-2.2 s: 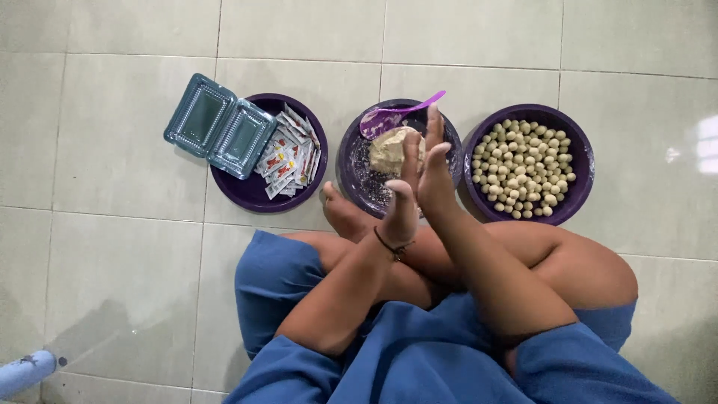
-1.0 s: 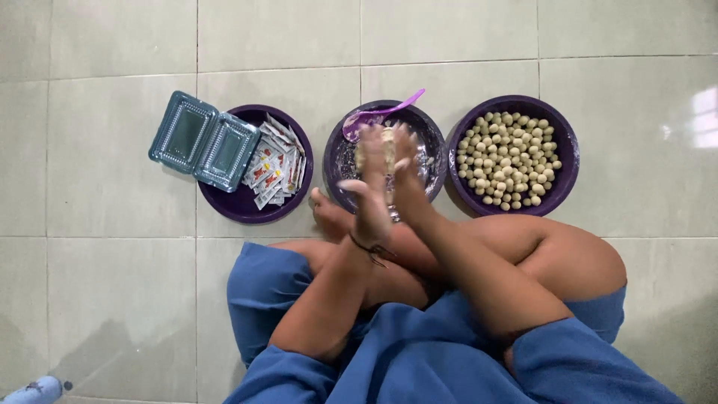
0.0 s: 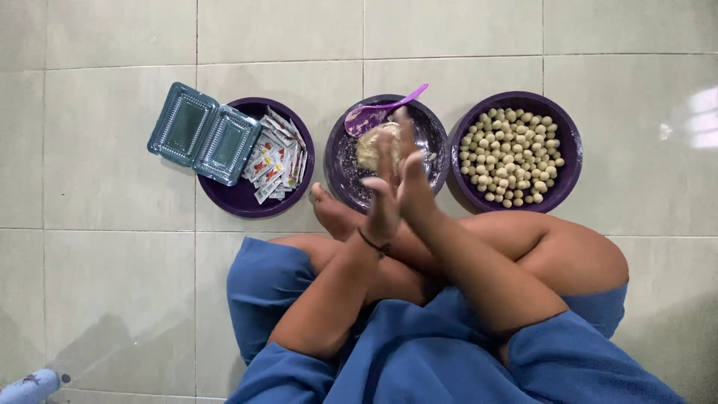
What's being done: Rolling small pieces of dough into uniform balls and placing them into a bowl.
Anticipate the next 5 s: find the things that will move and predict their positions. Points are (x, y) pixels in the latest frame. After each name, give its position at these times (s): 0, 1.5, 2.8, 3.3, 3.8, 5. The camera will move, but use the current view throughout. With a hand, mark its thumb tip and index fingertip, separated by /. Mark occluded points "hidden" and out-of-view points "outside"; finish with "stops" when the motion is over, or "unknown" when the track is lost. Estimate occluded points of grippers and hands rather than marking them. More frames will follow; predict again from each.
left hand: (398, 191)/(381, 134) (348, 178)/(357, 126) (362, 181)/(384, 136) (330, 176)/(357, 122) (352, 178)/(365, 126) (338, 164)/(349, 114)
right hand: (420, 158)/(397, 122) (410, 172)/(389, 128) (415, 161)/(403, 116) (400, 196)/(381, 147) (418, 171)/(399, 128) (398, 164)/(387, 138)

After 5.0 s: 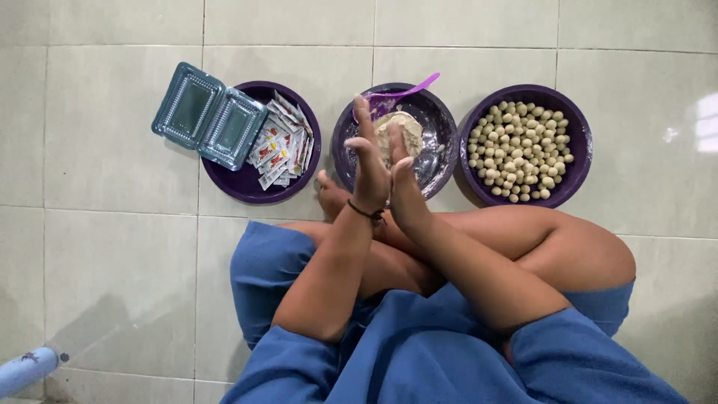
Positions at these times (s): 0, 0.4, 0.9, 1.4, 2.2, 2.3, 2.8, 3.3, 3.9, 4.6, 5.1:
small piece of dough: hidden hidden hidden (389, 173) hidden hidden hidden hidden (404, 180) (410, 178) (414, 177)
left hand: (350, 147)/(362, 97) (356, 154)/(372, 95) (348, 147)/(363, 98) (350, 145)/(371, 104) (351, 151)/(364, 102) (363, 161)/(375, 113) (395, 164)/(408, 112) (384, 173)/(401, 122) (359, 155)/(384, 102) (375, 164)/(391, 111) (393, 168)/(405, 115)
right hand: (410, 150)/(399, 123) (423, 140)/(412, 107) (401, 147)/(383, 126) (431, 124)/(400, 99) (407, 150)/(388, 118) (423, 141)/(401, 98) (425, 133)/(417, 101) (407, 144)/(425, 97) (416, 140)/(403, 129) (441, 134)/(424, 96) (422, 144)/(425, 120)

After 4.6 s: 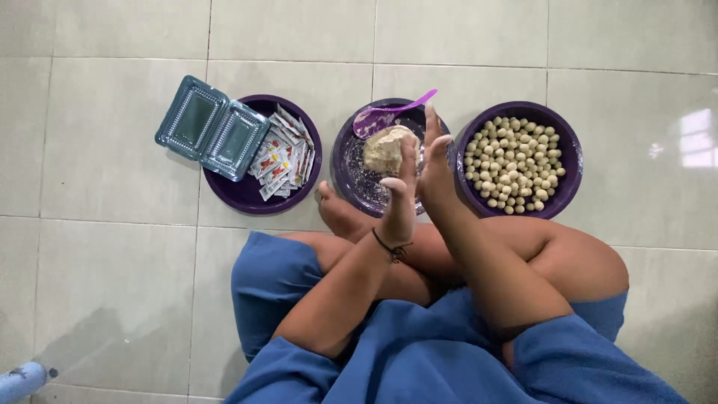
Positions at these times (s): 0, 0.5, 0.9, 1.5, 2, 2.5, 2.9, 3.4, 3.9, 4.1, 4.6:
left hand: (379, 173)/(394, 124) (396, 177)/(406, 127) (384, 173)/(395, 121) (355, 167)/(374, 117) (369, 175)/(385, 129) (378, 177)/(399, 133) (337, 179)/(391, 137) (388, 170)/(391, 128) (371, 169)/(376, 114) (372, 175)/(393, 128) (385, 174)/(397, 127)
right hand: (442, 146)/(424, 109) (422, 155)/(424, 133) (423, 163)/(421, 125) (413, 169)/(404, 135) (419, 174)/(408, 137) (422, 157)/(424, 118) (411, 135)/(421, 109) (406, 161)/(415, 125) (392, 185)/(390, 147) (436, 161)/(418, 113) (444, 153)/(423, 116)

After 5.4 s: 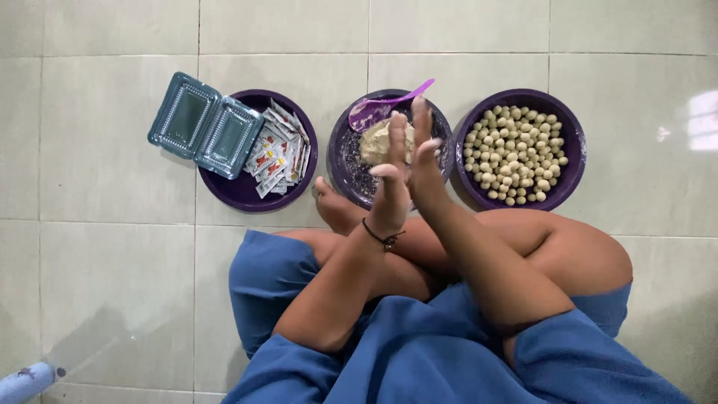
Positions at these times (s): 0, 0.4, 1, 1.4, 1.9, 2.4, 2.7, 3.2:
small piece of dough: hidden hidden (392, 202) (389, 188) hidden hidden hidden hidden
left hand: (373, 169)/(394, 114) (362, 171)/(393, 114) (345, 176)/(375, 109) (335, 162)/(369, 107) (363, 173)/(376, 115) (386, 185)/(384, 124) (390, 184)/(368, 116) (364, 169)/(392, 121)
right hand: (398, 148)/(416, 108) (416, 157)/(408, 116) (405, 166)/(386, 142) (400, 177)/(384, 131) (406, 201)/(382, 144) (415, 170)/(404, 112) (401, 187)/(382, 134) (417, 153)/(403, 126)

